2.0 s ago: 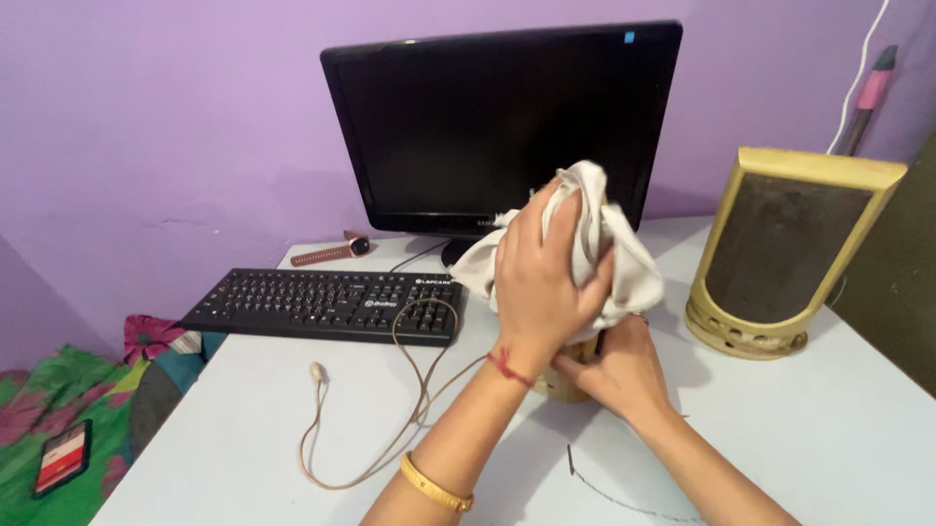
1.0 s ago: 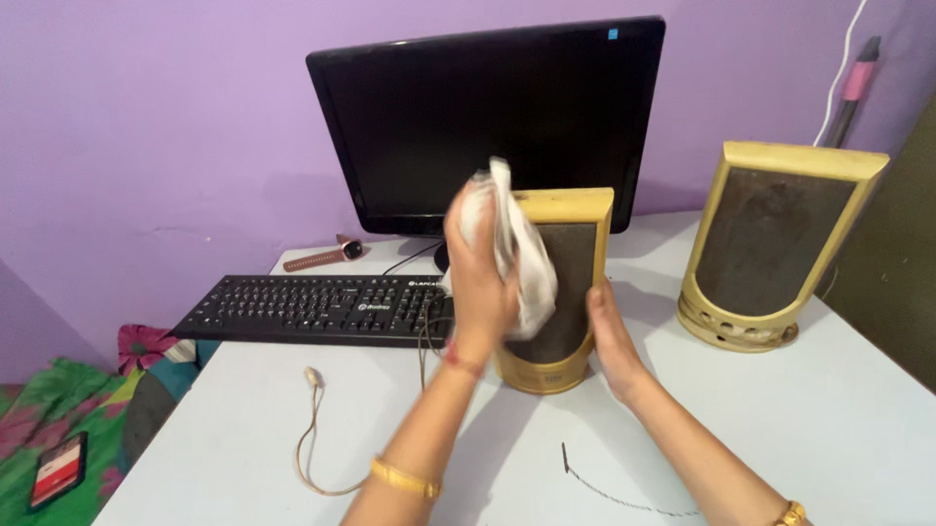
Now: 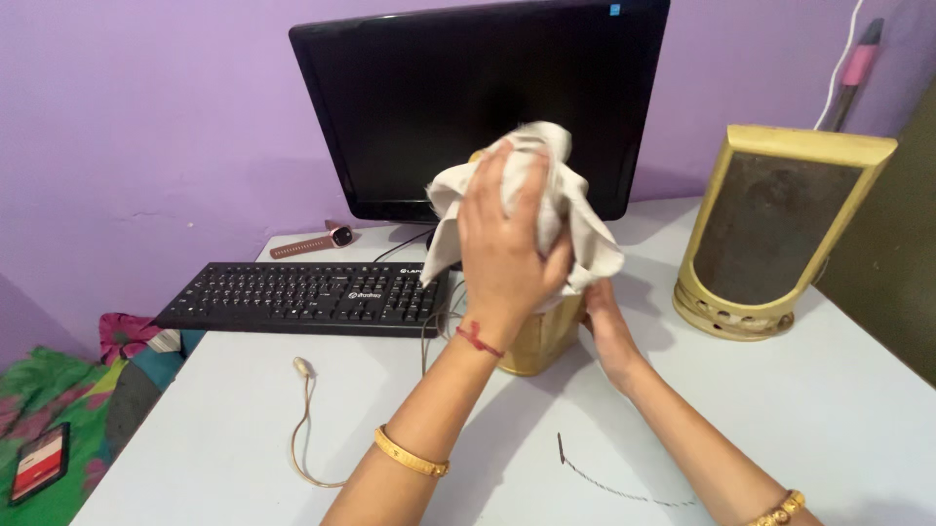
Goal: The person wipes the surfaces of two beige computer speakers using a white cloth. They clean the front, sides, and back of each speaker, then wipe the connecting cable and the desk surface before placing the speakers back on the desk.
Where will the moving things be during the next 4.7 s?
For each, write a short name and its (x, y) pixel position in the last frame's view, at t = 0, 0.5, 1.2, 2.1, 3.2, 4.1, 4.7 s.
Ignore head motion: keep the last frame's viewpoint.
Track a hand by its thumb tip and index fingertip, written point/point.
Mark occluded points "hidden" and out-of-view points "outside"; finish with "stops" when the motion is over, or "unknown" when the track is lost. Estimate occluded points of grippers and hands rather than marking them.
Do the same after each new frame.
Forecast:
beige computer speaker: (538, 285) (531, 254) (528, 245) (515, 267) (502, 244) (507, 262) (502, 252)
white cloth: (529, 216) (520, 420) (474, 363) (580, 450) (531, 301) (577, 261) (585, 304)
left hand: (569, 229)/(536, 154) (509, 430)/(543, 395) (418, 336)/(424, 330) (521, 210)/(484, 152) (462, 183)/(504, 172) (478, 189)/(506, 168) (458, 194)/(498, 158)
right hand: (599, 282)/(594, 252) (618, 265)/(580, 248) (565, 292)/(595, 234) (566, 411)/(554, 402) (508, 291)/(564, 246) (571, 267)/(574, 248) (510, 274)/(533, 198)

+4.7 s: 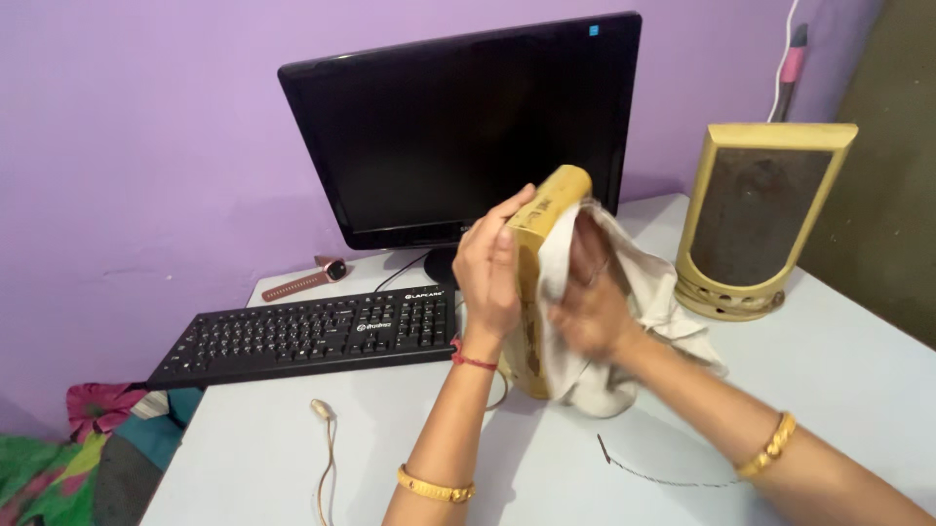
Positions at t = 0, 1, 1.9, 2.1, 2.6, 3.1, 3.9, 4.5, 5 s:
beige computer speaker: (541, 275) (547, 262) (555, 271) (550, 277) (506, 265) (487, 259) (487, 272) (485, 274) (482, 278)
white cloth: (622, 314) (612, 320) (628, 323) (621, 329) (609, 305) (602, 348) (601, 360) (579, 369) (559, 357)
left hand: (499, 226)/(523, 188) (509, 221)/(529, 191) (592, 240)/(549, 189) (582, 250)/(550, 194) (490, 239)/(482, 189) (464, 233)/(448, 197) (472, 230)/(450, 210) (447, 228)/(429, 210) (457, 225)/(446, 202)
right hand: (543, 295)/(561, 222) (551, 300)/(574, 231) (600, 270)/(579, 257) (603, 271)/(585, 267) (545, 258)/(554, 200) (503, 317)/(504, 260) (513, 307)/(511, 256) (548, 308)/(546, 255) (516, 299)/(503, 250)

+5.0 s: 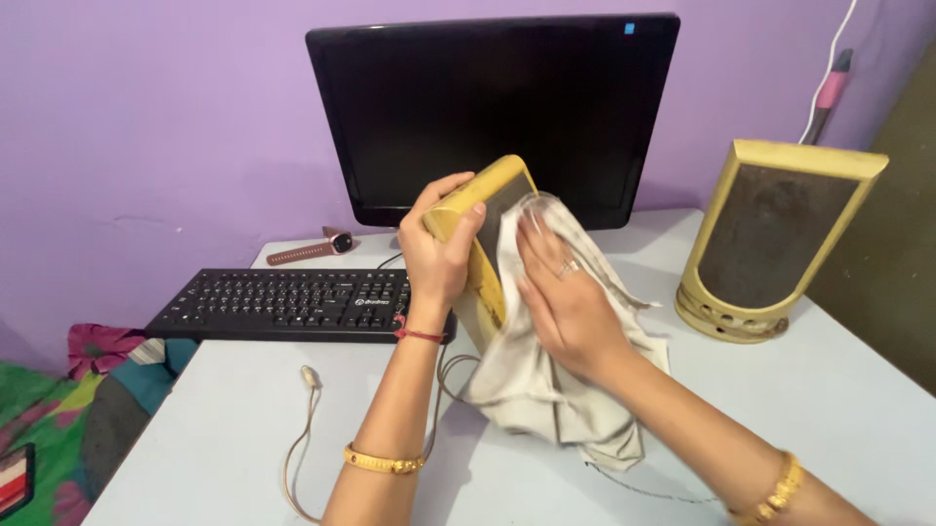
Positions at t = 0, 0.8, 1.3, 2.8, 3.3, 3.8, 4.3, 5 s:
beige computer speaker: (494, 263) (520, 280) (529, 296) (537, 302) (529, 290) (510, 274) (507, 272) (521, 278)
white cloth: (563, 351) (577, 386) (657, 413) (638, 325) (591, 350) (575, 381) (587, 383) (583, 404)
left hand: (476, 206)/(468, 183) (519, 224)/(508, 182) (535, 232)/(526, 184) (547, 240)/(537, 192) (515, 236)/(520, 193) (469, 207)/(475, 173) (466, 203)/(475, 178) (490, 210)/(494, 182)
right hand: (527, 287)/(519, 236) (590, 286)/(576, 287) (656, 323)/(664, 324) (690, 181)/(717, 148) (537, 347)/(524, 311) (552, 378)/(524, 352) (574, 286)/(586, 278) (546, 333)/(555, 266)

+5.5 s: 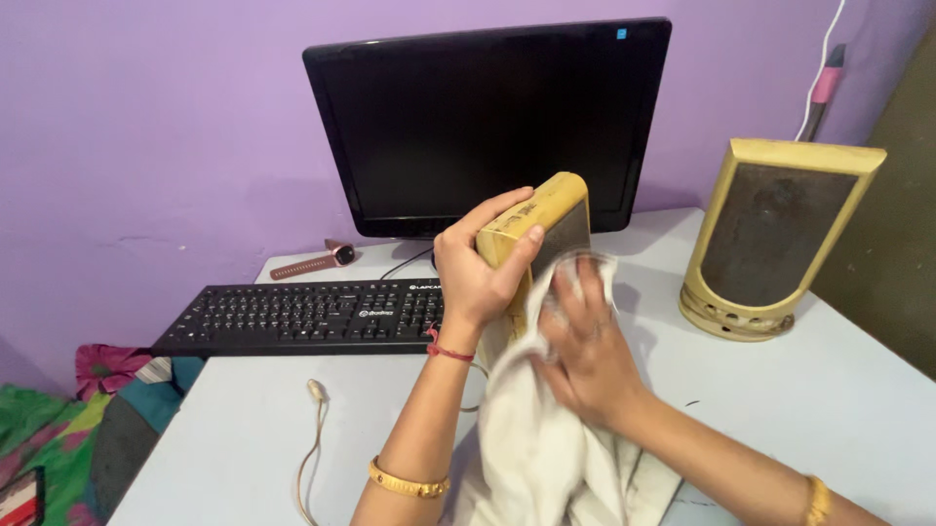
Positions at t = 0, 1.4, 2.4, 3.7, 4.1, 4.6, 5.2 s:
beige computer speaker: (534, 278) (475, 253) (456, 243) (544, 294) (553, 267) (537, 280) (548, 336)
white cloth: (556, 416) (521, 390) (512, 358) (552, 420) (554, 383) (579, 374) (598, 299)
left hand: (536, 231)/(528, 196) (433, 213)/(442, 198) (468, 215)/(468, 196) (564, 245)/(536, 201) (570, 254)/(551, 212) (549, 256)/(496, 205) (572, 234)/(531, 162)
right hand: (530, 352)/(533, 300) (501, 314)/(503, 256) (484, 277)/(481, 218) (593, 308)/(562, 307) (591, 271)/(597, 224) (556, 270)/(546, 240) (562, 142)/(540, 156)

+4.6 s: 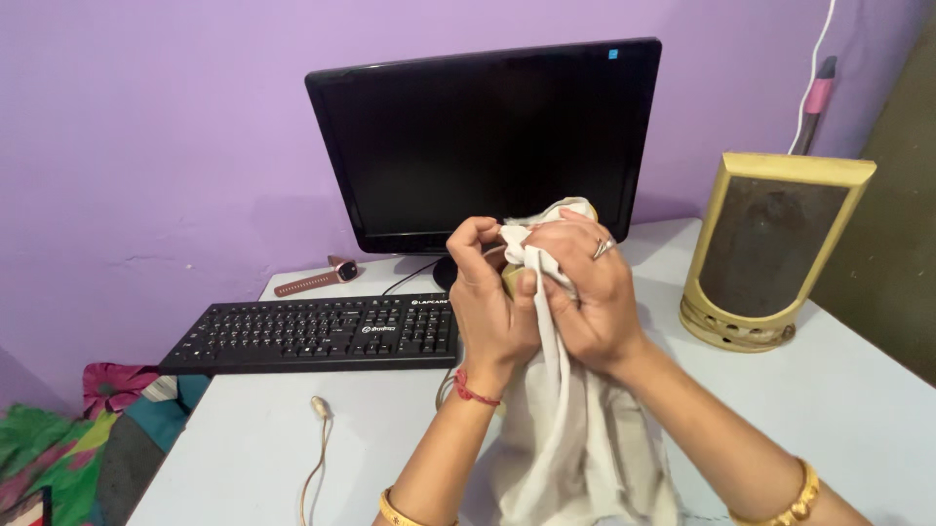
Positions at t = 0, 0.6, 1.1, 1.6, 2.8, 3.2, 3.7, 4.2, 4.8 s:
beige computer speaker: (526, 289) (537, 343) (568, 286) (564, 311) (545, 300) (560, 305) (554, 294) (592, 263) (595, 264)
white cloth: (570, 380) (587, 305) (528, 338) (507, 326) (503, 369) (528, 387) (537, 374) (538, 422) (559, 406)
left hand: (537, 266)/(485, 217) (558, 244)/(515, 176) (496, 229)/(506, 209) (505, 240)/(520, 218) (491, 323)/(470, 280) (581, 362)/(580, 328) (596, 360)/(595, 332) (624, 380)/(560, 346) (622, 385)/(577, 308)
right hand: (545, 279)/(535, 250) (546, 156)/(526, 169) (538, 307)/(610, 196) (533, 345)/(594, 223) (549, 304)/(593, 271) (609, 304)/(607, 247) (613, 275)/(613, 237) (577, 283)/(676, 230) (582, 278)/(668, 226)

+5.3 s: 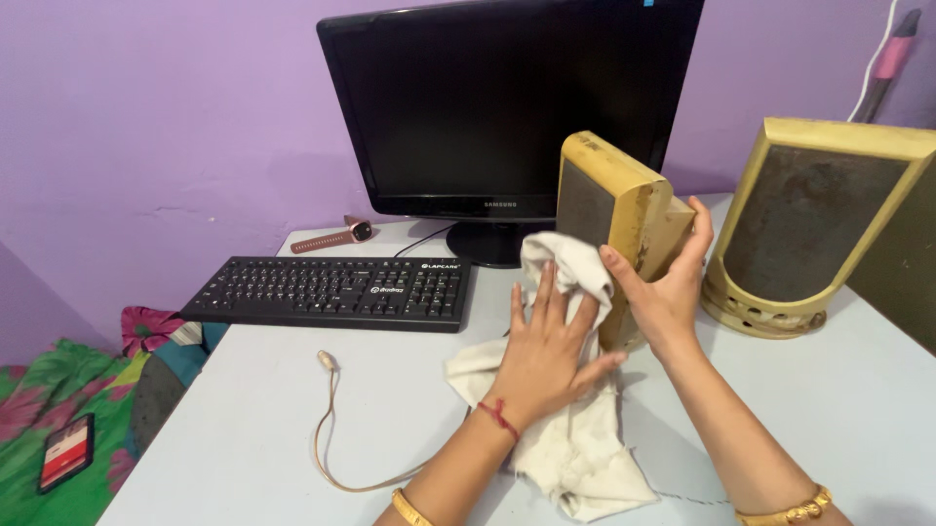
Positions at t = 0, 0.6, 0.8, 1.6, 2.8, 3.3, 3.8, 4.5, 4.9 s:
beige computer speaker: (614, 241) (638, 269) (617, 266) (631, 256) (627, 253) (619, 255) (610, 251) (599, 261) (617, 263)
white cloth: (563, 380) (564, 291) (543, 288) (602, 299) (622, 334) (617, 334) (562, 301) (562, 341) (570, 335)
left hand: (626, 357)/(596, 281) (655, 161)/(646, 156) (647, 131)/(636, 144) (654, 202)/(667, 174) (658, 200)/(675, 163) (662, 222)/(668, 181) (605, 129)/(596, 145) (614, 310)/(603, 247) (644, 297)/(641, 225)
right hand: (605, 252)/(693, 198) (594, 288)/(691, 193) (593, 284)/(688, 193) (603, 257)/(688, 191) (606, 256)/(680, 200) (609, 251)/(680, 198) (584, 276)/(686, 196) (614, 293)/(670, 188) (622, 285)/(669, 193)

